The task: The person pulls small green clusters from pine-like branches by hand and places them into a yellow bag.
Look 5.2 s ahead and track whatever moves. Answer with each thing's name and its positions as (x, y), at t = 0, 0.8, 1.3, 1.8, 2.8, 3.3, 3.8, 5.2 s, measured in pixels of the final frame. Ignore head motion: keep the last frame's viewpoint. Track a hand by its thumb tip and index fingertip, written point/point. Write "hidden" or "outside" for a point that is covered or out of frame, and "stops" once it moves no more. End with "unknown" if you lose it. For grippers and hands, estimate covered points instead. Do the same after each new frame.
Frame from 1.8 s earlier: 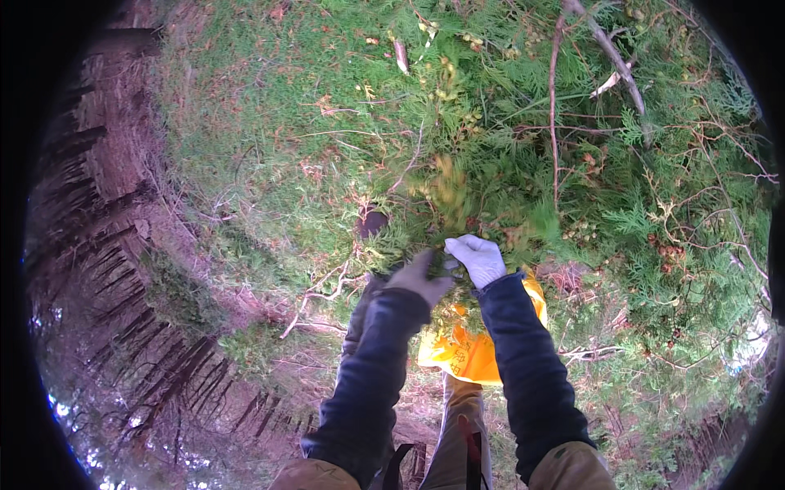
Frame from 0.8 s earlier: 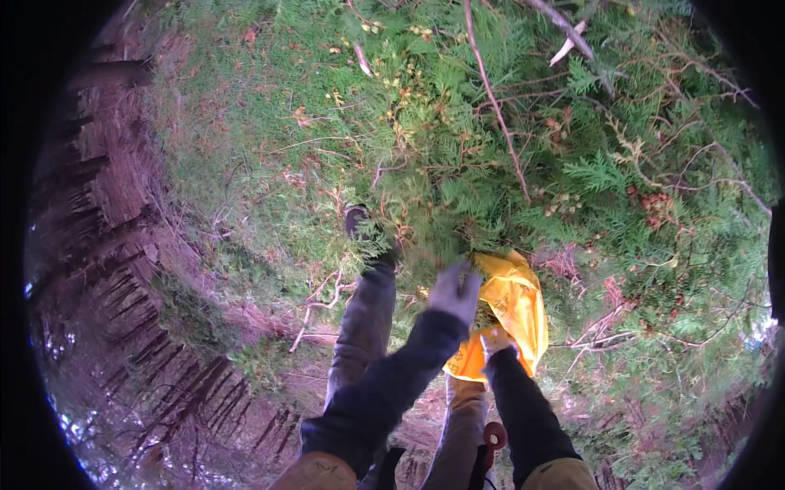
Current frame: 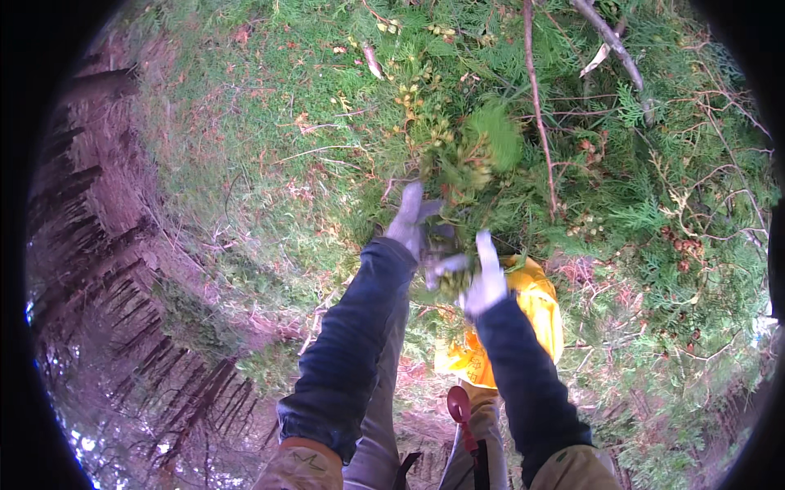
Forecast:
leafy cypress branch: (448, 184) (458, 262) (449, 252) (466, 273) (460, 275) (462, 277) (456, 283) (427, 200)
left hand: (412, 182)/(432, 185) (434, 290)/(443, 289) (422, 304)/(447, 299) (452, 312)/(460, 308) (467, 315)/(453, 330) (449, 335)/(439, 337) (445, 346)/(436, 346) (405, 245)/(400, 221)
right hand: (486, 231)/(450, 257) (506, 326)/(495, 318) (443, 345)/(450, 331) (459, 376)/(459, 385) (461, 345)/(454, 354) (501, 370)/(513, 344) (461, 427)/(467, 430) (428, 247)/(415, 264)

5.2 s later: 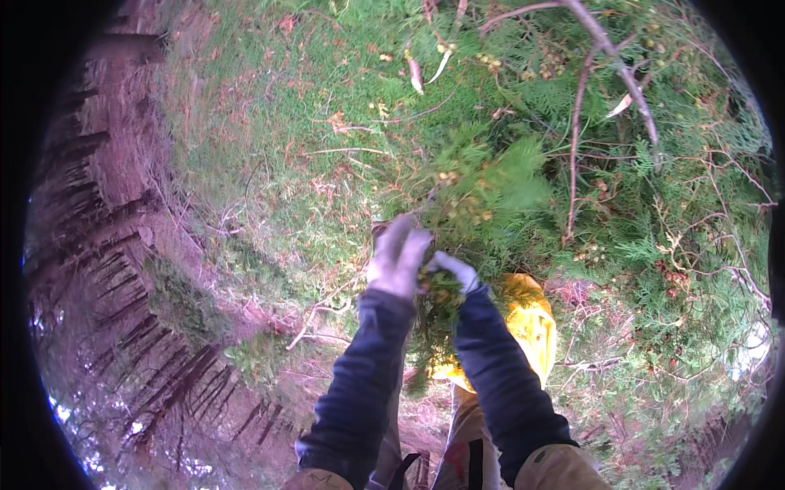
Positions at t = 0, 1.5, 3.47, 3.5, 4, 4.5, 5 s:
leafy cypress branch: (456, 214) (397, 205) (427, 249) (426, 248) (436, 269) (429, 270) (436, 250)
left hand: (436, 254)/(435, 231) (373, 266)/(364, 255) (432, 263)/(430, 253) (431, 263)/(431, 254) (436, 278)/(435, 264) (437, 274)/(434, 263) (444, 263)/(441, 259)
right hand: (448, 257)/(434, 272) (495, 185)/(469, 177) (440, 294)/(435, 293) (439, 291)/(432, 291) (445, 334)/(438, 339) (457, 377)/(451, 379) (467, 331)/(475, 320)

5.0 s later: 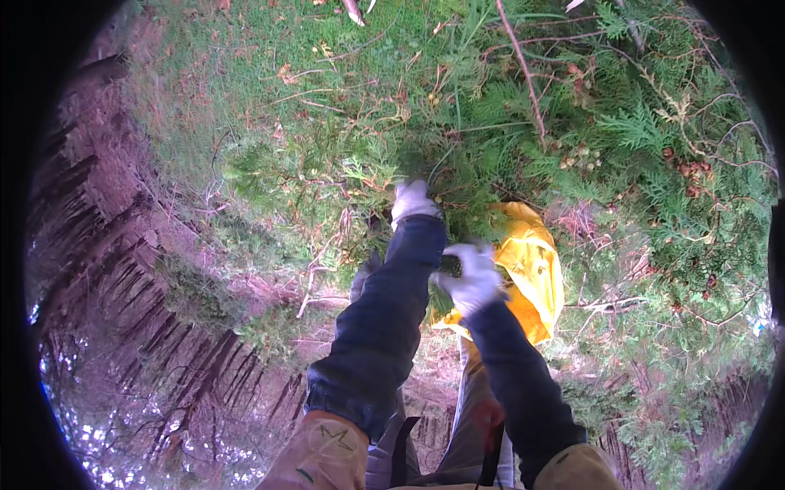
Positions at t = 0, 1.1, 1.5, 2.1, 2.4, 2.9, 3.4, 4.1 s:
leafy cypress branch: (411, 184) (416, 231) (420, 206) (377, 209) (399, 212) (397, 205) (408, 210) (277, 309)
left hand: (421, 196)/(419, 193) (433, 241)/(431, 230) (423, 208)/(420, 199) (358, 212)/(362, 207) (361, 169)/(368, 165) (374, 179)/(379, 173) (384, 198)/(385, 190) (223, 377)/(211, 359)
right hand: (450, 268)/(458, 254) (414, 307)/(420, 320) (484, 359)/(496, 339) (427, 229)/(431, 225) (517, 267)/(519, 274) (432, 291)/(435, 286) (497, 340)/(505, 315) (506, 340)/(510, 329)

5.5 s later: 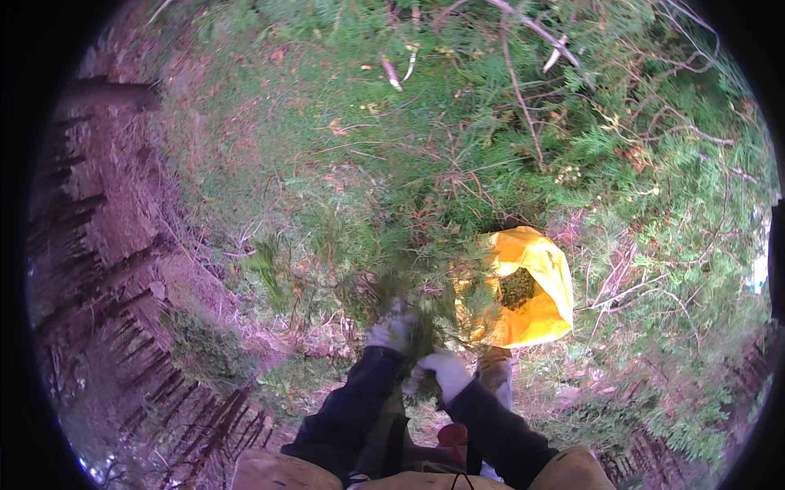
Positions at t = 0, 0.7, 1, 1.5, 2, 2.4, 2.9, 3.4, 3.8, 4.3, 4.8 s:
leafy cypress branch: (392, 276) (353, 324) (354, 379) (298, 342) (302, 335) (236, 351) (281, 403) (160, 274) stops
long cypress branch with splintered end: (552, 43) (552, 43) (552, 43) (552, 43) (552, 43) (552, 43) (552, 43) (552, 43) (498, 56) (538, 62) outside
left hand: (417, 324)/(411, 308) (322, 346)/(329, 340) (363, 425)/(352, 425) (266, 388)/(256, 388) (275, 369)/(262, 365) (215, 355)/(204, 350) (167, 372)/(155, 373) (350, 168)/(335, 107) (461, 28)/(458, 5) (701, 74)/(650, 18) unknown
right hand: (425, 358)/(422, 359) (515, 329)/(523, 307) (428, 286)/(407, 309) (401, 432)/(412, 429) outside (510, 379)/(521, 382) (512, 355)/(529, 329) (505, 418)/(510, 409) (513, 424)/(513, 423) (598, 368)/(597, 363) (598, 247)/(562, 239)

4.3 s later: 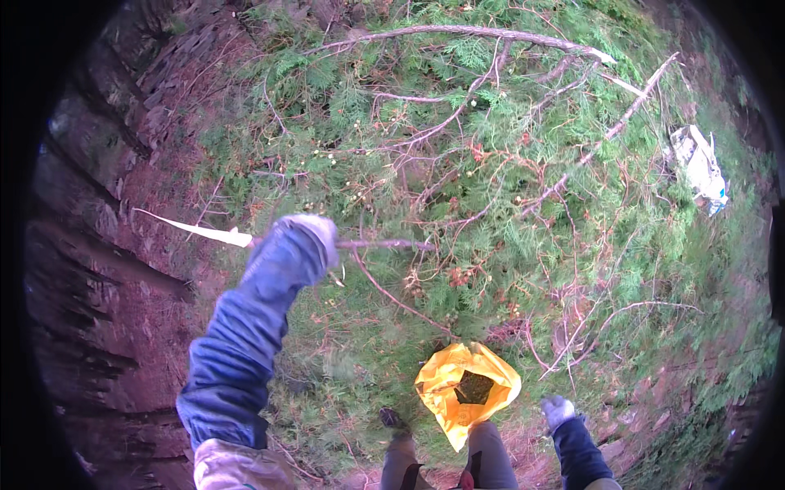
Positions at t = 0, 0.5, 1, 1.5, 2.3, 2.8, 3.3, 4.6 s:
long cypress branch with splintered end: (380, 245) (252, 271) (232, 359) (313, 300) (345, 343) (341, 335) (346, 328) (339, 316)
left hand: (333, 252)/(322, 248) (106, 355)/(101, 343) (154, 489)/(149, 486) (274, 469)/(283, 473) (389, 434)/(381, 433) (361, 405)/(356, 403) (330, 400)/(332, 407) (417, 397)/(424, 409)
right hand: (542, 402)/(545, 400) (445, 322)/(436, 331) (305, 337)/(301, 348) (256, 268)/(268, 262) (473, 422)/(477, 423) (441, 408)/(445, 405) (317, 346)/(326, 360) (399, 380)/(407, 388)

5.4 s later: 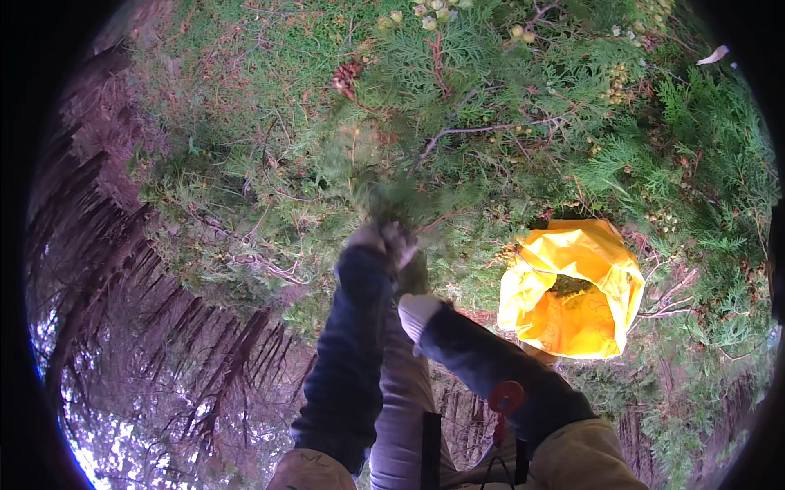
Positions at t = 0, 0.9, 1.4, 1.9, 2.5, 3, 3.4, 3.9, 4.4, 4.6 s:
left hand: (381, 220)/(392, 222) (487, 291)/(490, 301) (446, 349)/(455, 371) (462, 399)/(469, 424) (580, 347)/(568, 322) (466, 255)/(463, 263) (484, 246)/(467, 252) (518, 217)/(526, 224) (576, 367)/(565, 391) (490, 266)/(505, 288)
right hand: (407, 318)/(410, 309) (530, 175)/(519, 192) (491, 238)/(503, 250) (544, 358)/(548, 356) (548, 264)/(554, 249) (481, 235)/(482, 228) (497, 344)/(500, 327) (570, 137)/(557, 102) (542, 246)/(530, 241) (535, 243)/(528, 249)

